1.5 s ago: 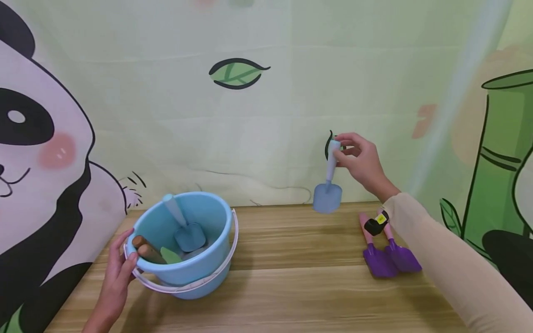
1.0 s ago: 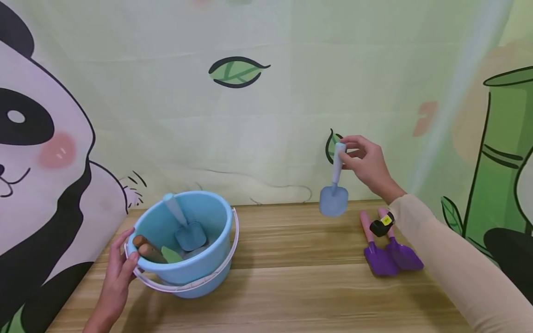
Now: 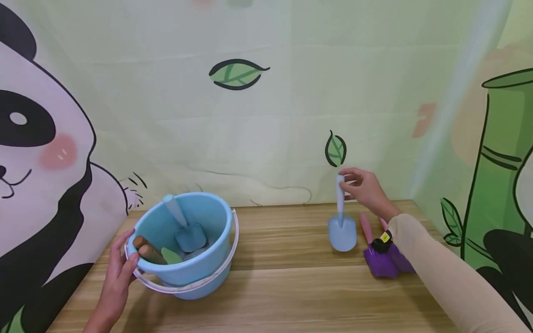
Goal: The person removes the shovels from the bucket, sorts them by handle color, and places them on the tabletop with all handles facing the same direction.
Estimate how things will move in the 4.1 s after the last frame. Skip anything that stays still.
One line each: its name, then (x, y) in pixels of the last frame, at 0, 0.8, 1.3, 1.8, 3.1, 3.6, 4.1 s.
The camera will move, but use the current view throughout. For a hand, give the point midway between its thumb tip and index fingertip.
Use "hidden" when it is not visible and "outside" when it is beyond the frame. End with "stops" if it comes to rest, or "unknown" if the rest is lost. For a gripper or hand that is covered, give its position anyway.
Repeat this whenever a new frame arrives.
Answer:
light blue shovel with rounded blade: (341, 216) (341, 235) (342, 239) (343, 245) (343, 251) stops
right hand: (330, 178) (327, 193) (327, 198) (326, 205) (323, 213) stops

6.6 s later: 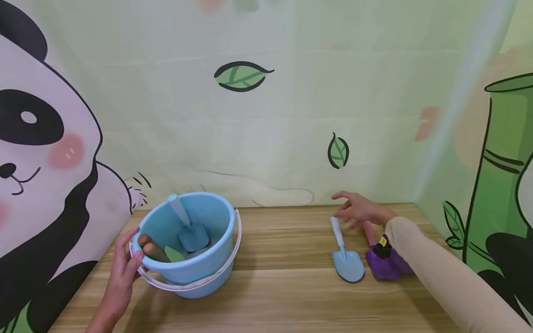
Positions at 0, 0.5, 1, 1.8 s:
right hand: (324, 203) (319, 202) (313, 200) (304, 188)

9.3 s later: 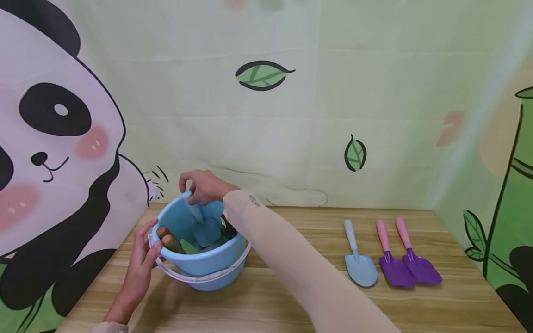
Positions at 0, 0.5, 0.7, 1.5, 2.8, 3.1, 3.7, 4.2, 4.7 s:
light blue shovel with square blade: (202, 221) (196, 221) (195, 219) (186, 212) (197, 187) (205, 179) (235, 163) (262, 159) (283, 159)
right hand: (188, 196) (188, 193) (188, 191) (182, 182) (195, 153) (204, 145) (234, 127) (262, 123) (282, 124)

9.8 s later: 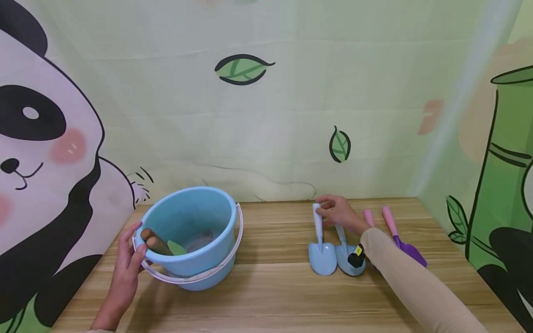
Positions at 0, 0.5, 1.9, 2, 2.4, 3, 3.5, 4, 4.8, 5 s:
right hand: (309, 203) (308, 206) (309, 208) (309, 207) (310, 206) (308, 201) (303, 198) (295, 193) (276, 192) (271, 193)

